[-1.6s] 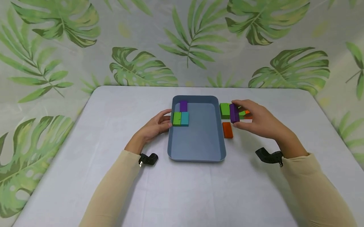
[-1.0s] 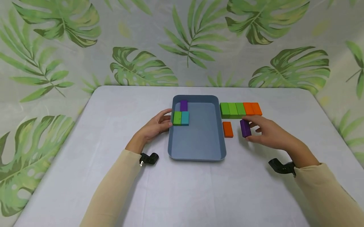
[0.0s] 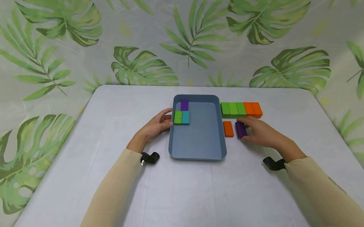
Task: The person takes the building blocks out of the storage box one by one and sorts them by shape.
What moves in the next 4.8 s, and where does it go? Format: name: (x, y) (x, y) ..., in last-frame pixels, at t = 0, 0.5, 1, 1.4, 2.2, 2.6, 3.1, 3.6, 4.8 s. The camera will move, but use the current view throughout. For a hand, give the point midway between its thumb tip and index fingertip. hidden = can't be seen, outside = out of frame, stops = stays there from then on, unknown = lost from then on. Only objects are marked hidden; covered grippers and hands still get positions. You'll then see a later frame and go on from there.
right hand: (240, 129) (240, 129) (238, 130) (238, 130) (239, 129) (241, 130) (243, 134) (241, 120) (191, 117)

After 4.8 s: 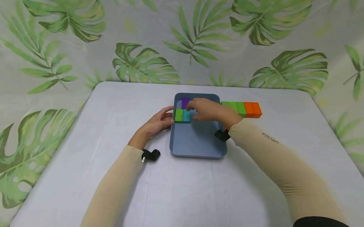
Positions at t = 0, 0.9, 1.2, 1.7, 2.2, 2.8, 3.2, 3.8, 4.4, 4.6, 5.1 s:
teal block: (187, 116) (187, 118) (187, 119) (190, 120) (189, 121) (194, 119) (199, 117) (215, 117) (236, 116) (243, 116) (254, 121)
right hand: (193, 115) (191, 120) (191, 121) (190, 119) (189, 121) (194, 118) (198, 117) (213, 118) (234, 116) (241, 116) (252, 122)

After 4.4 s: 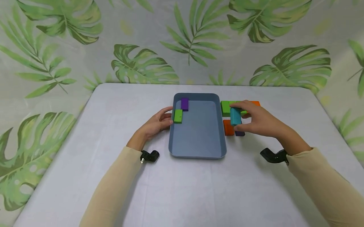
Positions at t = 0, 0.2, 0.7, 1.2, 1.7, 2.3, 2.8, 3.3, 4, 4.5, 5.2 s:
teal block: (235, 116) (242, 115) (254, 121) (258, 126) (251, 129) (247, 128) stops
right hand: (233, 116) (240, 116) (252, 121) (255, 126) (249, 128) (245, 129) (242, 128) (242, 128) (241, 114) (218, 108) (189, 110)

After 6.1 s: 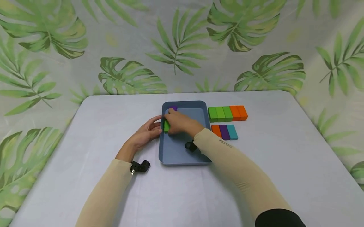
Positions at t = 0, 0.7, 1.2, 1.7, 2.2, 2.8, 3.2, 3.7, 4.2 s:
green block: (167, 125) (167, 127) (167, 127) (171, 123) (184, 116) (212, 112) (237, 111) (244, 123) (246, 130)
right hand: (169, 125) (169, 128) (169, 128) (172, 123) (183, 117) (213, 112) (235, 112) (244, 124) (245, 129)

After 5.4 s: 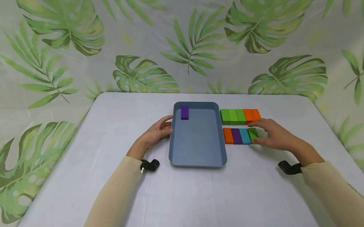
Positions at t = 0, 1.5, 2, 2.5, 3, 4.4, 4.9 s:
purple block: (185, 113) (185, 113) (185, 113) (185, 116) (184, 117) (192, 116) (206, 111)
right hand: (250, 134) (197, 110) (186, 114) (186, 116) (185, 117) (191, 115) (206, 112)

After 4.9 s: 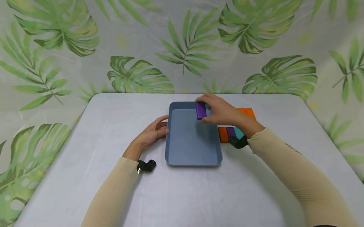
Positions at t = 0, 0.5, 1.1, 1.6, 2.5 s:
purple block: (201, 110) (239, 114) (261, 122) (262, 131) (256, 133)
right hand: (201, 112) (237, 115) (259, 123) (261, 131) (255, 133)

